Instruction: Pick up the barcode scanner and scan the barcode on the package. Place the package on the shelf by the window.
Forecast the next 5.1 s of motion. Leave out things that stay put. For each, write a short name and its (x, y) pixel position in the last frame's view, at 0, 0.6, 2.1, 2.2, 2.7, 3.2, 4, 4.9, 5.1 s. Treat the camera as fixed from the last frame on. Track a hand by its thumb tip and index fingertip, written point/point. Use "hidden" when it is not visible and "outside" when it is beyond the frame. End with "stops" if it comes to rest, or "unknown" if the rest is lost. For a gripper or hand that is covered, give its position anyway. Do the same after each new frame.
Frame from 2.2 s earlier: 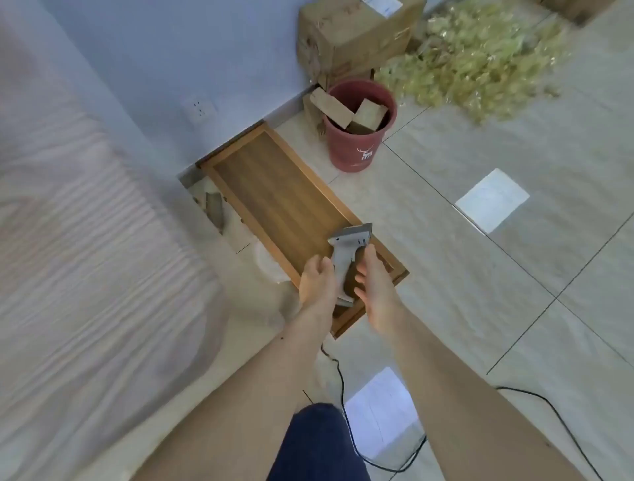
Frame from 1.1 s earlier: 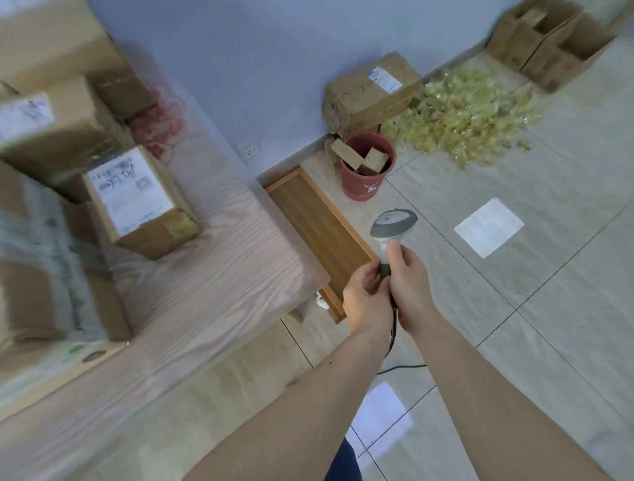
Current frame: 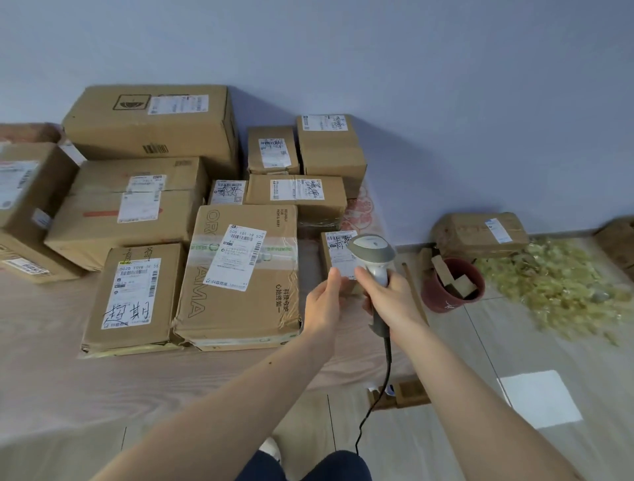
gray corded barcode scanner: (374, 268) (364, 255) (376, 245) (380, 246) (386, 252) (391, 284) (387, 277) (389, 296) (389, 296)
small cardboard box with handwritten label: (340, 256) (340, 257) (343, 260) (344, 261) (344, 262) (343, 263) (340, 265) (336, 199) (302, 179)
left hand: (334, 268)/(352, 279) (336, 273)/(318, 261) (335, 268)/(323, 260) (335, 261)/(324, 256) (333, 255)/(322, 256) (334, 257)/(326, 256) (329, 259)/(320, 258) (322, 200)/(323, 193) (291, 186)/(291, 177)
right hand: (356, 267)/(360, 275) (348, 266)/(352, 272) (357, 260)/(363, 265) (361, 260)/(368, 262) (367, 263)/(376, 263) (375, 299)/(388, 293) (372, 284)/(389, 278) (351, 198)/(351, 197) (318, 178)/(317, 179)

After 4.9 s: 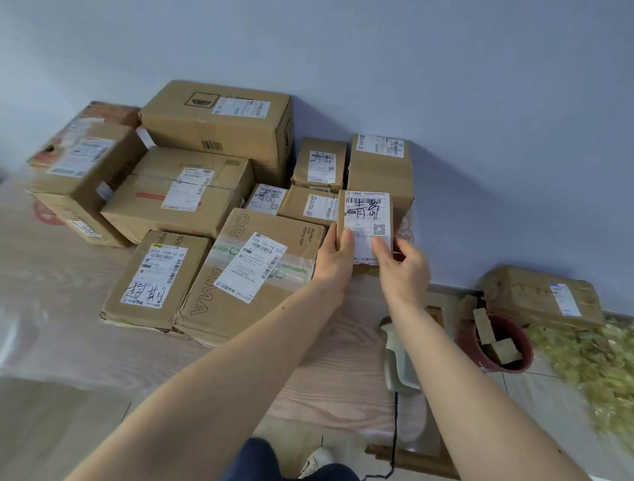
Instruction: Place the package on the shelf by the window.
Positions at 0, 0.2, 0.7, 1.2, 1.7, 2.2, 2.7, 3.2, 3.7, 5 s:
small cardboard box with handwritten label: (366, 230) (332, 204) (55, 206) outside hidden hidden hidden hidden hidden hidden
left hand: (347, 231)/(351, 222) (315, 210)/(319, 200) (24, 223)/(41, 206) outside unknown
right hand: (377, 235)/(380, 233) (344, 209)/(344, 208) (73, 211)/(84, 214) outside unknown

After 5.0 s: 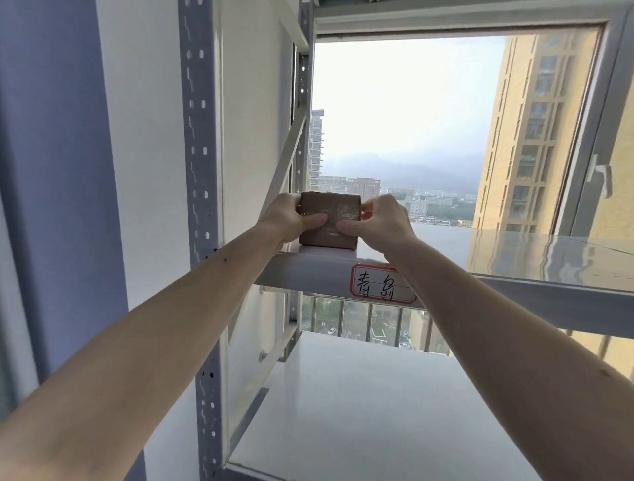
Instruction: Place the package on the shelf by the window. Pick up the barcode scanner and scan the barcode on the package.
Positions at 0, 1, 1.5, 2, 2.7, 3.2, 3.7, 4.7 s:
left hand: (327, 218)/(319, 207) (327, 193)/(298, 174) (446, 164)/(427, 153) outside unknown
right hand: (334, 224)/(349, 226) (346, 213)/(374, 204) (490, 190)/(511, 186) outside unknown

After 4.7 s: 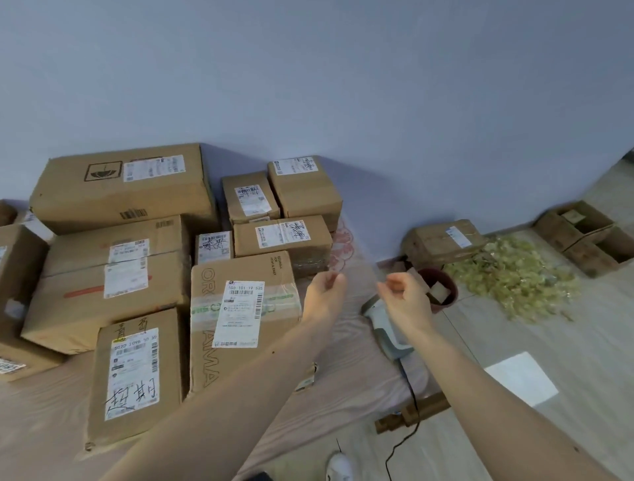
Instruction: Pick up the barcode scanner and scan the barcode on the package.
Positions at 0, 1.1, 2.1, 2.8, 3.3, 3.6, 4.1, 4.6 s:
gray corded barcode scanner: (383, 324) (370, 296) (255, 308) (220, 324) (216, 325) (216, 323) (248, 311) (347, 279)
left hand: (342, 276)/(342, 276) (354, 302)/(370, 307) (211, 306)/(226, 311) (208, 345)/(196, 325) (208, 345)/(192, 326) (207, 344)/(191, 327) (199, 314)/(190, 298) (303, 265)/(289, 258)
right hand: (378, 283)/(384, 278) (361, 305)/(360, 307) (245, 307)/(253, 326) (225, 318)/(225, 342) (223, 317)/(225, 341) (227, 315)/(228, 339) (255, 302)/(256, 322) (337, 282)/(342, 296)

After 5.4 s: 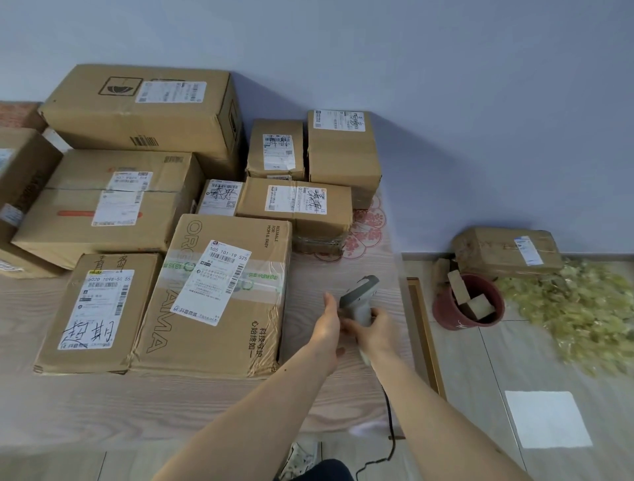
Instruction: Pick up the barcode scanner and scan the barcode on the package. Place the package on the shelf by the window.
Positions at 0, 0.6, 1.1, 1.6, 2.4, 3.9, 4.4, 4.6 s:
gray corded barcode scanner: (360, 305) (355, 318) (312, 366) (312, 366) (312, 366) hidden hidden hidden
left hand: (330, 292)/(353, 314) (331, 291)/(351, 315) (281, 250)/(296, 263) (186, 295)/(171, 266) (171, 305)/(149, 280) unknown
right hand: (334, 319)/(355, 316) (350, 305)/(369, 302) (322, 262)/(347, 264) (233, 289)/(276, 283) (249, 292)/(285, 281) unknown

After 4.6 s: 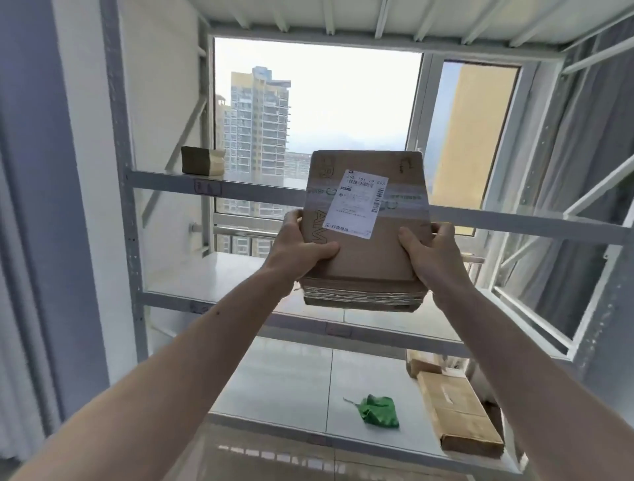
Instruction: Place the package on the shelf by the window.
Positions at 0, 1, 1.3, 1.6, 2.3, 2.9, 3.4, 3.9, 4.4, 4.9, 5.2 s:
large cardboard box with white and green tape: (365, 228) (271, 148) (276, 155) (276, 157) (277, 158) (279, 158) (279, 158) (272, 156) stops
left hand: (342, 249)/(314, 215) (256, 134)/(251, 131) (263, 131)/(257, 132) (270, 140)/(264, 138) (267, 173)/(264, 157) (269, 174)/(266, 159) (273, 166)/(262, 157) (273, 139)/(260, 132) (338, 154)/(333, 147) (466, 193)/(465, 186) (595, 255)/(593, 247)
right hand: (401, 224)/(422, 226) (303, 126)/(319, 127) (300, 121)/(313, 132) (297, 123)/(308, 139) (282, 171)/(305, 159) (284, 171)/(307, 159) (290, 171)/(316, 158) (296, 159)/(319, 155) (359, 165)/(371, 162) (488, 209)/(503, 208) (630, 270)/outside

